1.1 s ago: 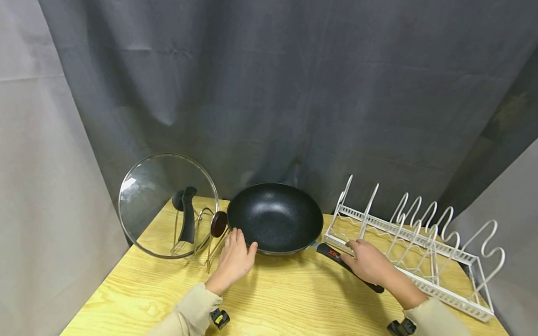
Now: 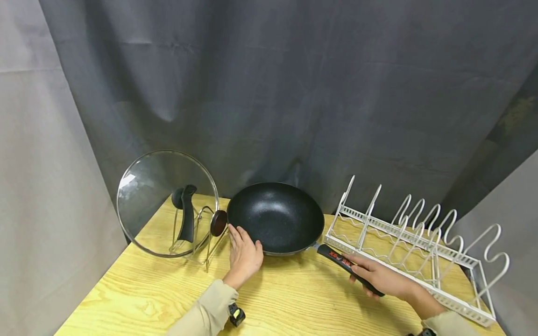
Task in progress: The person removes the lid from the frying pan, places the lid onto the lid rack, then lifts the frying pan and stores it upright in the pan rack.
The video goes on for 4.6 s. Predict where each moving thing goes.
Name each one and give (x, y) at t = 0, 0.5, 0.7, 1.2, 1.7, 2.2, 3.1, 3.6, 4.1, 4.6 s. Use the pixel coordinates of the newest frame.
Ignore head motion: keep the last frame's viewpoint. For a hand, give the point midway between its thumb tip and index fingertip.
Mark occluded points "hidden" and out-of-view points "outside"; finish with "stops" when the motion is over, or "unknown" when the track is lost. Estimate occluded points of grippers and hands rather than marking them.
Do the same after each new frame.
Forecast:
left hand: (257, 230) (257, 230) (256, 230) (255, 227) (254, 224) (255, 220) (257, 223) (255, 223) (252, 221) (251, 218)
right hand: (351, 258) (350, 259) (350, 261) (346, 267) (342, 276) (336, 276) (333, 280) (332, 281) (325, 281) (318, 281)

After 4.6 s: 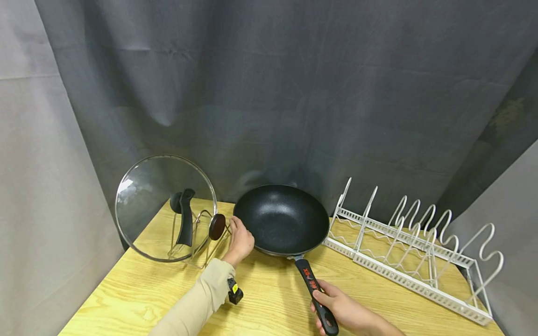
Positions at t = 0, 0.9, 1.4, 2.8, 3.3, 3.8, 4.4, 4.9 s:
left hand: (250, 221) (247, 216) (246, 214) (273, 260) (291, 266) (302, 264) stops
right hand: (317, 283) (300, 284) (294, 286) (295, 289) (293, 290) (288, 293) (288, 289) (285, 295)

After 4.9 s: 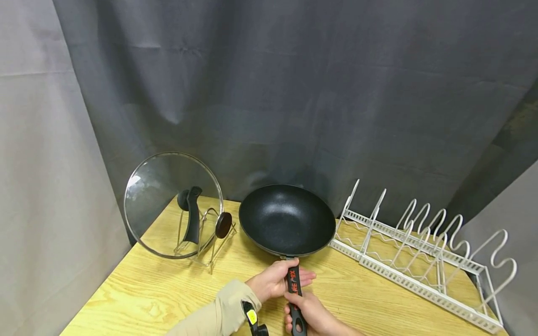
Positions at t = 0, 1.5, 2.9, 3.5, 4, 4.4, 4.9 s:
black frying pan: (288, 222) (287, 222) (284, 210) (282, 206) (280, 196) (279, 191) (282, 182)
left hand: (311, 263) (307, 258) (306, 250) (305, 246) (302, 244) (304, 241) (309, 242)

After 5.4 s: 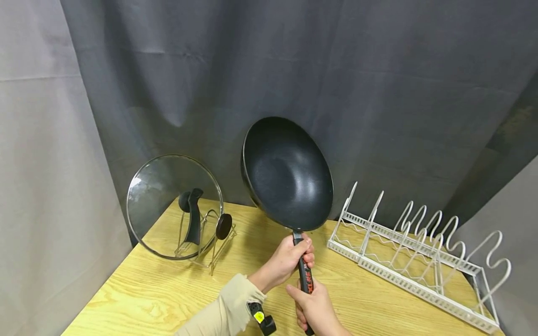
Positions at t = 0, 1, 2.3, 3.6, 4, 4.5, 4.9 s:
black frying pan: (288, 175) (297, 165) (355, 161) (379, 179) (382, 186) (384, 192) (381, 199)
left hand: (317, 239) (327, 240) (359, 244) (378, 258) (383, 260) (387, 263) (385, 266)
right hand: (299, 287) (309, 292) (329, 282) (350, 293) (355, 295) stops

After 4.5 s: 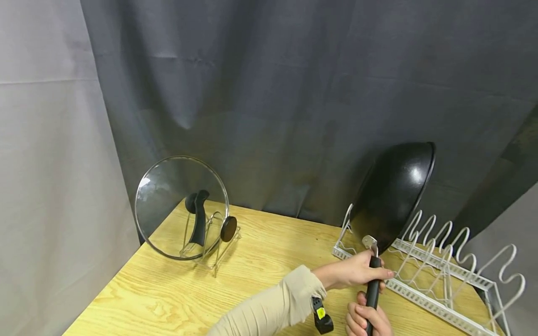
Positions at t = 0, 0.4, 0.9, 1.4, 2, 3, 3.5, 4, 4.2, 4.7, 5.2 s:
black frying pan: (391, 199) (387, 206) (382, 212) stops
left hand: (392, 272) (391, 275) (385, 278) (385, 275) (381, 273) (377, 269) (376, 270) (375, 270) (375, 272) (369, 276) (352, 275)
right hand: (364, 302) (362, 304) (359, 303) (358, 303) (352, 297) (347, 294) (344, 296) (343, 297) (344, 297) (346, 298) (352, 301)

